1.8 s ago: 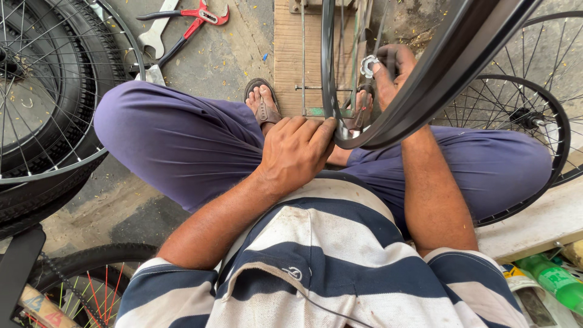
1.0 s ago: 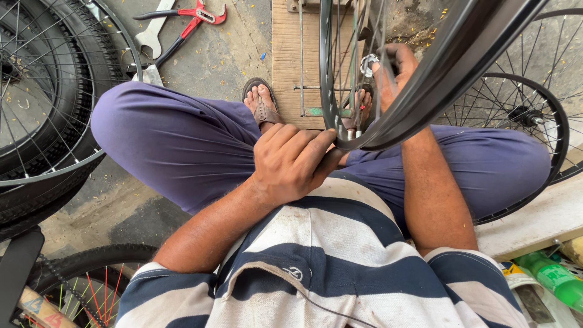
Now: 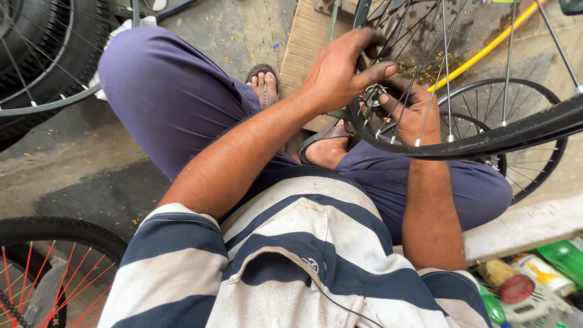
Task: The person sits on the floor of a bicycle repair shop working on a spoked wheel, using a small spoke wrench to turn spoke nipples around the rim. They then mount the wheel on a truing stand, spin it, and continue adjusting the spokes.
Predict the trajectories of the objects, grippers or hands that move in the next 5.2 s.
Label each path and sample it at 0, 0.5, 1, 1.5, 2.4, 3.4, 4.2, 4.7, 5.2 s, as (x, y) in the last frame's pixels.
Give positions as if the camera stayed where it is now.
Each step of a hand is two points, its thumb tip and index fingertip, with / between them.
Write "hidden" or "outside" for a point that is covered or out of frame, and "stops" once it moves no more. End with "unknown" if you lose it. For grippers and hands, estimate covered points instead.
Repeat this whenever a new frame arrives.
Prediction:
black spoked bicycle wheel with sprocket: (455, 55) (456, 55) (454, 59) (458, 59) (459, 59) (402, 68) (406, 69) stops
small round silver spoke wrench: (374, 95) (368, 95) (364, 91) (372, 84) (367, 97) (355, 74) (351, 80) (352, 86) (362, 84)
left hand: (389, 68)/(378, 38) (390, 66)/(381, 38) (386, 62)/(380, 31) (376, 62)/(385, 48) (362, 106)/(371, 82) (361, 69)/(365, 57) (353, 75)/(359, 64) (356, 100)/(355, 71) (352, 80)/(361, 48)
right hand: (382, 97)/(383, 81) (366, 100)/(370, 92) (357, 96)/(376, 74) (373, 95)/(383, 72) (382, 107)/(391, 87) (348, 85)/(358, 68) (347, 91)/(354, 78) (365, 92)/(366, 73) (357, 85)/(365, 66)

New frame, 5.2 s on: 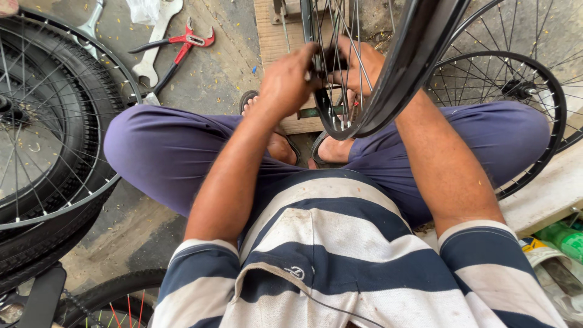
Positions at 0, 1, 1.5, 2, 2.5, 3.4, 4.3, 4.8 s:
black spoked bicycle wheel with sprocket: (373, 41) (377, 37) (377, 32) (378, 34) (381, 30) (388, 28) (382, 30) (379, 33)
small round silver spoke wrench: (340, 72) (361, 61) (360, 60) (361, 59) (331, 71) (319, 76) (359, 39) (362, 40)
left hand: (323, 74)/(316, 43) (324, 139)/(323, 117) (336, 146)/(327, 129) (332, 142)/(327, 123) (331, 140)/(325, 119) (335, 143)/(331, 124) (324, 137)/(324, 109) (325, 137)/(325, 113)
right hand: (331, 76)/(334, 54) (365, 60)/(371, 43) (365, 62)/(368, 46) (366, 60)/(371, 46) (340, 75)/(336, 56) (317, 81)/(314, 67) (361, 44)/(361, 26) (364, 43)/(362, 28)

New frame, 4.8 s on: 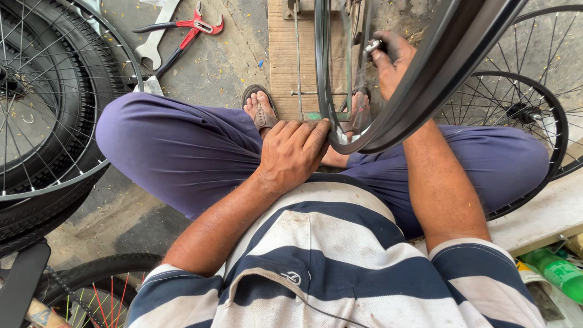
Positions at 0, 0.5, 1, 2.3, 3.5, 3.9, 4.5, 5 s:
black spoked bicycle wheel with sprocket: (392, 46) (392, 46) (392, 46) outside (399, 23) (391, 20) (385, 33) (385, 33)
small round silver spoke wrench: (373, 46) (372, 47) (370, 50) (326, 120) hidden hidden hidden hidden
left hand: (326, 142)/(328, 118) (325, 143)/(327, 119) (325, 143)/(327, 119) (292, 71)/(289, 69) (356, 12)/outside (275, 71)/(276, 71) (288, 71)/(284, 70) (280, 70)/(279, 69)
right hand: (376, 50)/(375, 34) (373, 50)/(373, 33) (373, 49)/(372, 34) (345, 86)/(341, 74) unknown

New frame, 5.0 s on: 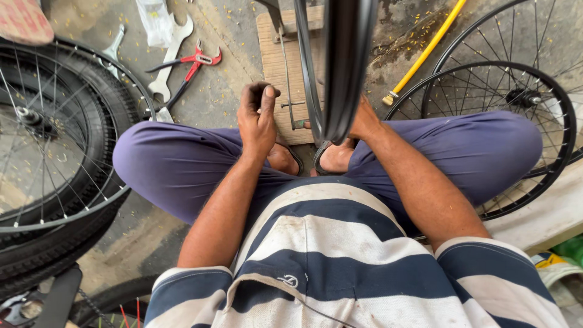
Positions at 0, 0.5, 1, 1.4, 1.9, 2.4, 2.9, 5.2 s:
black spoked bicycle wheel with sprocket: (335, 36) outside outside outside stops
left hand: (271, 86)/(271, 86) (293, 117)/(266, 79) (344, 92)/(303, 50) (332, 89)/(284, 27) outside outside outside outside
right hand: (305, 129)/(320, 81) (311, 116)/(317, 74) outside outside outside outside outside outside

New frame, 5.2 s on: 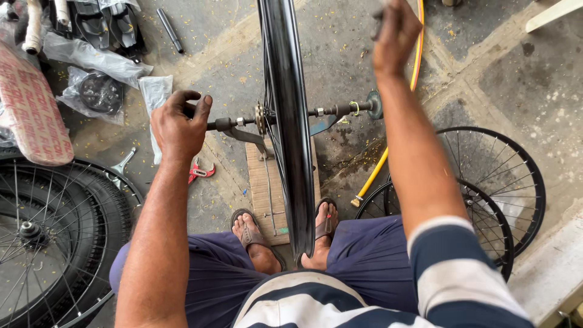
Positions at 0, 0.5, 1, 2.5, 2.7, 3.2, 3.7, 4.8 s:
left hand: (209, 98)/(196, 97) (209, 98)/(197, 97) (208, 98)/(196, 98) (222, 96)/(201, 89) (262, 85)/(243, 49) (283, 72)/(270, 43) stops
right hand: outside/(384, 9) outside/(394, 4) outside (371, 91)/(356, 93) (367, 110)/(361, 92) (377, 94)/(369, 99) (377, 113)/(371, 88) (388, 103)/(380, 87)

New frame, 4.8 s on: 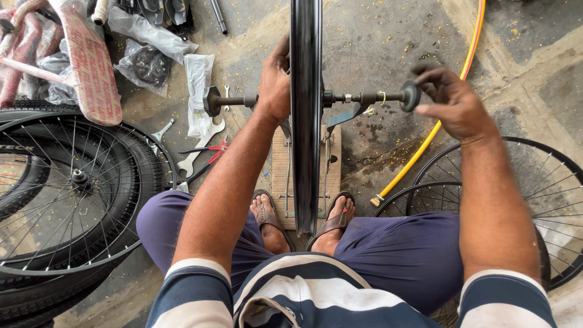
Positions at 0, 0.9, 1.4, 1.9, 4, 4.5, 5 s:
black spoked bicycle wheel with sprocket: (307, 98) (312, 99) (88, 284) outside hidden (98, 251) (98, 251)
black spoked bicycle wheel without tire: (460, 248) (460, 248) (460, 248) (460, 248) (460, 248) (464, 274) outside
left hand: (312, 58)/(304, 28) (320, 57)/(307, 13) outside/(46, 110) outside unknown
right hand: (422, 98)/(416, 81) (424, 85)/(428, 69) (445, 92)/(461, 75) (457, 99)/(466, 89) (439, 232)/(485, 250) (469, 266)/(458, 248) (567, 267)/(575, 249)

